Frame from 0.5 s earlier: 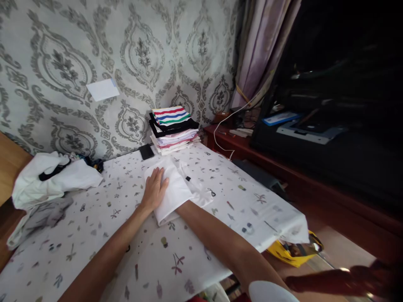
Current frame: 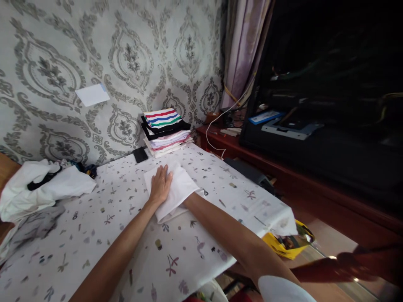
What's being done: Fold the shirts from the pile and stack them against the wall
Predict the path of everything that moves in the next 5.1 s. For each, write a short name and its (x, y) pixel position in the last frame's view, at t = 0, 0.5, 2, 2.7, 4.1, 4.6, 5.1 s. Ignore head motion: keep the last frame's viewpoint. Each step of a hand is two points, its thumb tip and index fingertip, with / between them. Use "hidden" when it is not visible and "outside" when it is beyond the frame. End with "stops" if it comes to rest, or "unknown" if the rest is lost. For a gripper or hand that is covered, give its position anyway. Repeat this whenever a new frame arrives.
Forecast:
plain white shirt: (173, 190) (174, 190) (171, 192) (169, 191) (144, 207) (150, 193) (161, 112)
left hand: (170, 173)/(166, 167) (178, 178)/(172, 169) (150, 177)/(149, 175) (155, 224)/(164, 216) (120, 203)/(121, 203) (138, 201)/(132, 191) (149, 116)/(143, 109)

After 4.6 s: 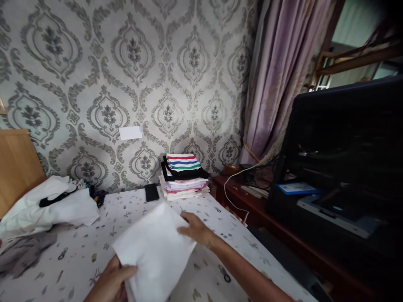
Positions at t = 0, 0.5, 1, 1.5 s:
plain white shirt: (155, 251) (183, 155) (185, 159) (183, 160)
white printed T-shirt with black sleeves: (37, 206) (37, 206) (37, 206) (47, 199)
left hand: (140, 260)/(134, 238) (172, 157)/(167, 150) (165, 174)/(162, 168) (88, 201)/(85, 197)
right hand: (179, 228)/(180, 224) (198, 156)/(198, 156) (177, 159)/(179, 154) (176, 160)/(178, 157)

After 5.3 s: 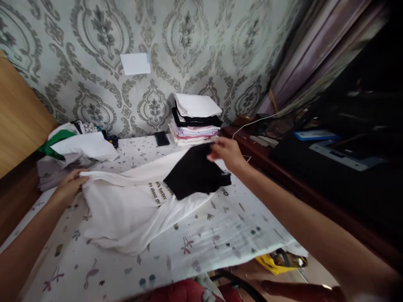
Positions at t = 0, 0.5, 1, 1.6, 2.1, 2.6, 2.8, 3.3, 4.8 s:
white printed T-shirt with black sleeves: (151, 197) (151, 192) (147, 192) (150, 193) (150, 199) (152, 191) (153, 191) (152, 189) (151, 186)
left hand: (93, 176)/(91, 172) (103, 180)/(96, 178) unknown
right hand: (208, 149)/(209, 151) (206, 170)/(207, 164) (216, 181)/(216, 182) (188, 175)/(187, 173) (193, 172)/(194, 172) (186, 146)/(184, 145) (182, 157)/(181, 152) (191, 154)/(185, 151) (188, 175)/(188, 167)

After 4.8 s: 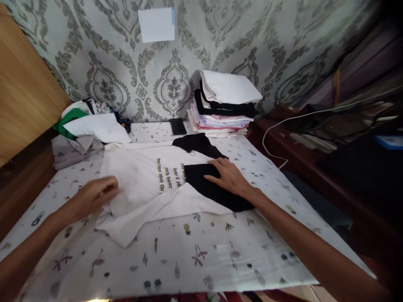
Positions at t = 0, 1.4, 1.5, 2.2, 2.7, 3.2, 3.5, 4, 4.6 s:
white printed T-shirt with black sleeves: (162, 180) (157, 203) (158, 199) (168, 191) (165, 185) (167, 190) (169, 185) stops
left hand: (119, 189)/(114, 194) (157, 185)/(157, 186) (193, 169)/(195, 171) (220, 142)/(224, 140) (230, 179)/(232, 174) (203, 143)/(204, 137) (200, 113)/(198, 115) (202, 146)/(204, 146) (120, 156)/(120, 149)
right hand: (206, 174)/(207, 164) (255, 243)/(245, 245) (249, 215)/(242, 211) (265, 203)/(266, 204) (251, 188)/(252, 177) (213, 161)/(209, 161) (200, 153)/(199, 146) (208, 154)/(207, 144) (209, 154)/(205, 143)

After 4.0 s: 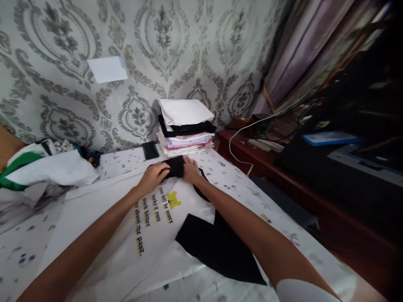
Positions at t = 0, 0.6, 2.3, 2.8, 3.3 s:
white printed T-shirt with black sleeves: (139, 225) (144, 220) (139, 250) (145, 238) (138, 245)
left hand: (168, 170)/(171, 170) (82, 198)/(84, 188) (148, 227)/(154, 206) (122, 211)/(129, 196) (113, 281)/(130, 244)
right hand: (181, 174)/(179, 164) (183, 174)/(177, 163) outside unknown

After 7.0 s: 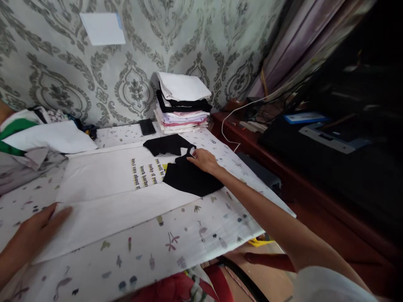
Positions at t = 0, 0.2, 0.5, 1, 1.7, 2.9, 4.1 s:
left hand: (65, 206)/(60, 205) (65, 208)/(62, 208) (134, 178)/(135, 177) (164, 157)/(165, 157) (72, 211)/(59, 216) (103, 205)/(111, 191) (159, 196)/(165, 180)
right hand: (189, 157)/(193, 158) (193, 157)/(192, 157) (196, 153)/(195, 154) (200, 152)/(200, 152) (169, 182)/(164, 175) (149, 201)/(140, 189) (217, 182)/(219, 184)

